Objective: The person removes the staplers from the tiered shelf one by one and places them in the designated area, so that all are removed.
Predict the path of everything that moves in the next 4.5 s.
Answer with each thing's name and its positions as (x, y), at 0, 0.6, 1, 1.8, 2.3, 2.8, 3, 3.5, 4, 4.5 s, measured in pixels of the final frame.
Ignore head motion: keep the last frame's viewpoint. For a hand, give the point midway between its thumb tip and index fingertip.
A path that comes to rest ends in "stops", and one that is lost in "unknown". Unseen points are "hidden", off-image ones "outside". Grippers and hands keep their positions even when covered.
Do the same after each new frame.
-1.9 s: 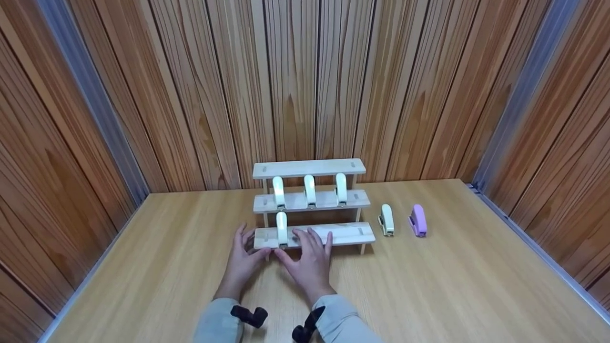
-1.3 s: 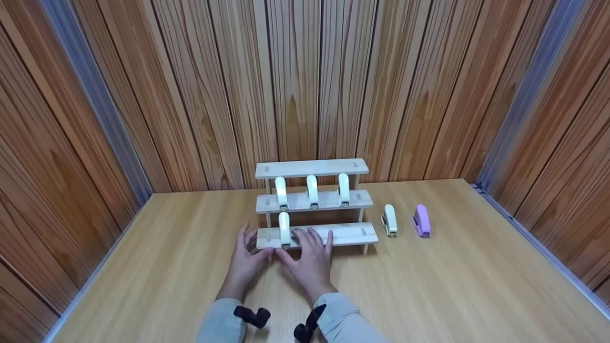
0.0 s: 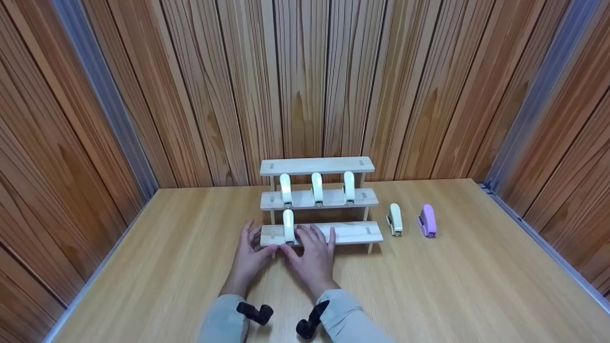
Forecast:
cream mini stapler: (289, 226) (290, 226) (293, 226) (312, 228) (328, 230) (343, 229) (349, 229) (364, 228) (380, 226) (405, 227)
right hand: (291, 237) (293, 238) (296, 238) (318, 240) (334, 241) (349, 240) (354, 240) (368, 239) (386, 239) (410, 238)

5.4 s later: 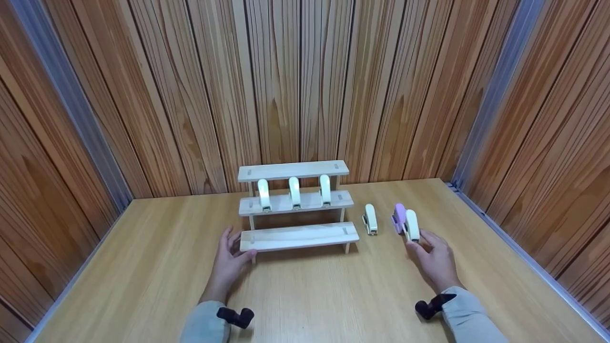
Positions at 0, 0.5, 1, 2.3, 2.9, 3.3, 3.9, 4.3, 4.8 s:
cream mini stapler: (412, 226) (427, 228) (427, 228) (428, 222) stops
right hand: (417, 235) (432, 235) (433, 236) (429, 236) (433, 235) (431, 233) (438, 228) (436, 220) (400, 201)

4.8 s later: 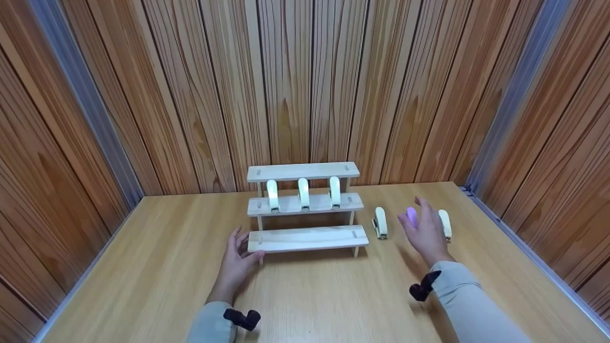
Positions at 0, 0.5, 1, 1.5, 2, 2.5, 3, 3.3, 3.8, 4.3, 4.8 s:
pale green mini stapler: (335, 191) (335, 191) (335, 191) (335, 191) (335, 191) (335, 192) (335, 192) (337, 193) (339, 196) (346, 202) (354, 207)
right hand: (412, 206) (376, 202) (355, 204) (347, 203) (341, 200) (339, 199) (339, 200) (340, 200) (343, 205) (350, 210) (357, 217)

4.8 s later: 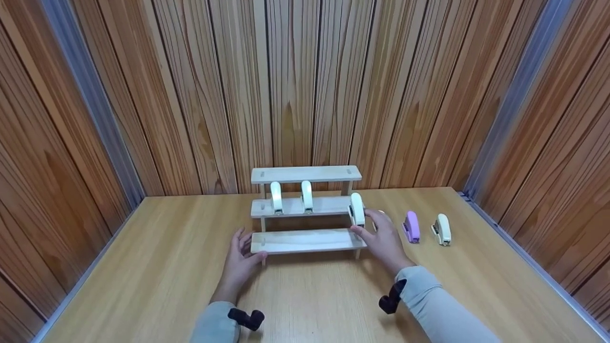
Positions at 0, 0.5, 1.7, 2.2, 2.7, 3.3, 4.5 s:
pale green mini stapler: (356, 210) (368, 215) (387, 236) (391, 243) (392, 246) (390, 250) (390, 255)
right hand: (359, 219) (372, 224) (391, 244) (396, 251) (396, 255) (394, 259) (394, 264)

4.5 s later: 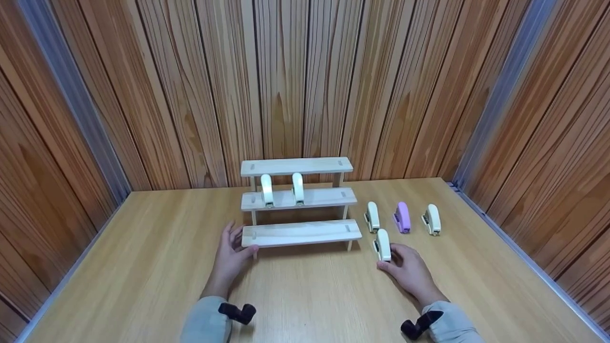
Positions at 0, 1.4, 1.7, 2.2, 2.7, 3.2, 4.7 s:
right hand: (385, 255) (383, 224) (367, 212) (340, 200) (327, 201) (318, 200) (305, 199)

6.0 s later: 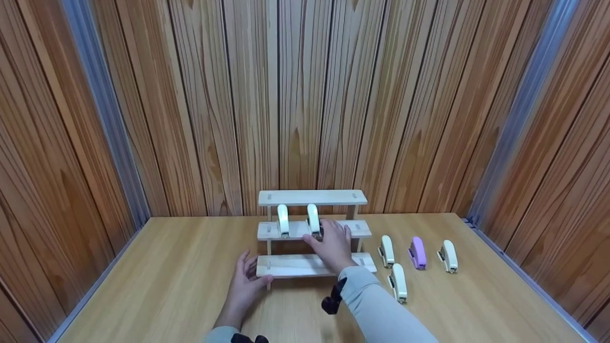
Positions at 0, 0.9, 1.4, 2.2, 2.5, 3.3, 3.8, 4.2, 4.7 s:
pale green mini stapler: (314, 220) (318, 224) (323, 228) (337, 237) (346, 240) (368, 248) (387, 254) (402, 259) (415, 266)
right hand: (315, 228) (318, 233) (322, 241) (336, 248) (346, 252) (372, 259) (388, 267) (405, 269) (419, 276)

